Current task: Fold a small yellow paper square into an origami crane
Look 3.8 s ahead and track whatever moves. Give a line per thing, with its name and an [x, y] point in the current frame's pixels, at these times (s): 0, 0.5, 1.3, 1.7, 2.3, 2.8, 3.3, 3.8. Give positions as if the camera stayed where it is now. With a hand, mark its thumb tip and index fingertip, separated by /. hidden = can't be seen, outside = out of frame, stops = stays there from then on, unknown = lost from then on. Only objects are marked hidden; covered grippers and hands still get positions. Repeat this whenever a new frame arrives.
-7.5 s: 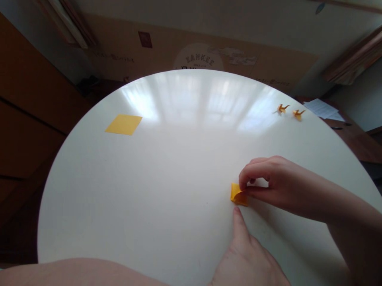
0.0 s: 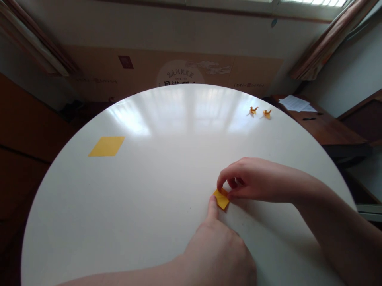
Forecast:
folded yellow origami paper: [222, 199] [221, 198] [221, 201] [218, 200] [210, 189] [209, 192] [212, 173] [215, 162]
left hand: [244, 278]/[231, 276] [246, 284]/[235, 276] [248, 280]/[232, 276] [236, 282]/[223, 272] [219, 228]/[207, 229] [207, 200]/[208, 203] [204, 172]/[206, 177] [210, 158]/[211, 164]
right hand: [231, 195]/[224, 197] [226, 202]/[226, 195] [220, 202]/[232, 199] [219, 203]/[230, 199] [230, 185]/[221, 186] [232, 182]/[223, 185] [228, 164]/[217, 165] [215, 158]/[214, 162]

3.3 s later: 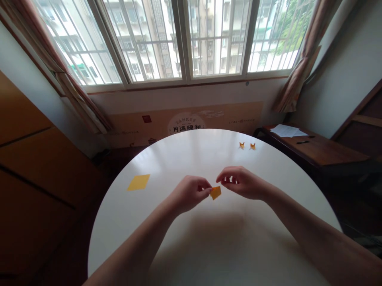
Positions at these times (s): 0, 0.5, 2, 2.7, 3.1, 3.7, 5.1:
folded yellow origami paper: [215, 192] [216, 183] [214, 180] [214, 186] [215, 189] [213, 189] [210, 181]
left hand: [210, 191]/[212, 196] [212, 180]/[214, 185] [212, 179]/[207, 188] [212, 182]/[211, 186] [211, 185]/[211, 190] [209, 183]/[209, 187] [208, 179]/[210, 175]
right hand: [225, 184]/[218, 186] [215, 180]/[215, 184] [213, 179]/[215, 185] [214, 181]/[214, 186] [214, 187]/[214, 188] [223, 187]/[223, 188] [212, 181]/[210, 185]

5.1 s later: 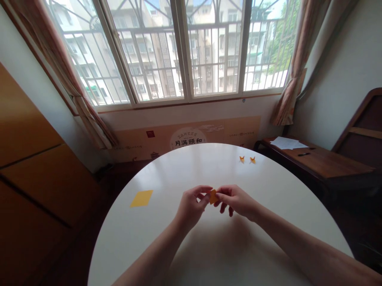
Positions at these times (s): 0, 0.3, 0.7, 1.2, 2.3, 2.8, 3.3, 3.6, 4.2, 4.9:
folded yellow origami paper: [213, 196] [213, 195] [213, 195] [213, 197] [214, 209] [213, 215] [219, 217] [218, 218] [215, 214] [220, 217]
left hand: [210, 194]/[213, 190] [209, 195]/[214, 192] [211, 195]/[213, 192] [210, 195]/[214, 193] [216, 206]/[214, 204] [215, 204]/[217, 198] [207, 218]/[222, 226] [205, 222]/[222, 229] [205, 225]/[221, 228] [205, 232]/[226, 227]
right hand: [215, 196]/[213, 201] [214, 194]/[213, 199] [216, 198]/[213, 198] [213, 196]/[213, 201] [217, 203]/[216, 205] [219, 214]/[219, 217] [224, 220]/[221, 220] [223, 221]/[220, 219] [221, 216]/[219, 217] [225, 217]/[224, 221]

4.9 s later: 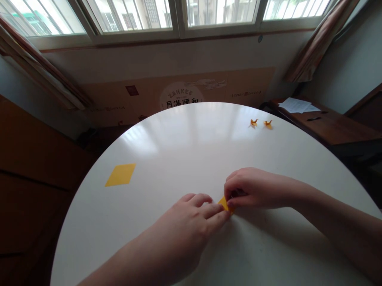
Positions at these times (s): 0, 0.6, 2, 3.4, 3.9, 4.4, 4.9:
left hand: [205, 229]/[236, 221] [208, 228]/[235, 221] [209, 220]/[236, 221] [216, 225]/[235, 223] [221, 226]/[229, 231] [217, 227]/[234, 224] [217, 229]/[233, 230]

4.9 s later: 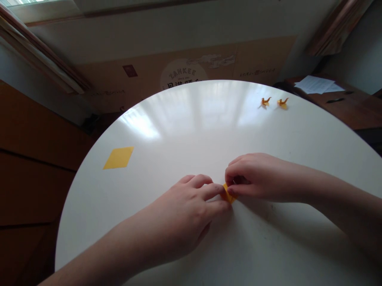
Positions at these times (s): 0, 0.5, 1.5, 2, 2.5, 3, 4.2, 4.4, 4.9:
left hand: [216, 215]/[233, 216] [214, 216]/[235, 212] [217, 223]/[235, 216] [234, 232]/[234, 199] [231, 237]/[232, 201] [236, 242]/[234, 198] [236, 245]/[239, 201] [236, 245]/[237, 201] [236, 246]/[235, 204]
right hand: [235, 189]/[237, 195] [234, 189]/[236, 194] [233, 182]/[236, 185] [235, 191]/[230, 199] [237, 191]/[232, 199] [235, 189]/[229, 197] [237, 187]/[239, 200] [242, 190]/[248, 203] [240, 186]/[243, 198]

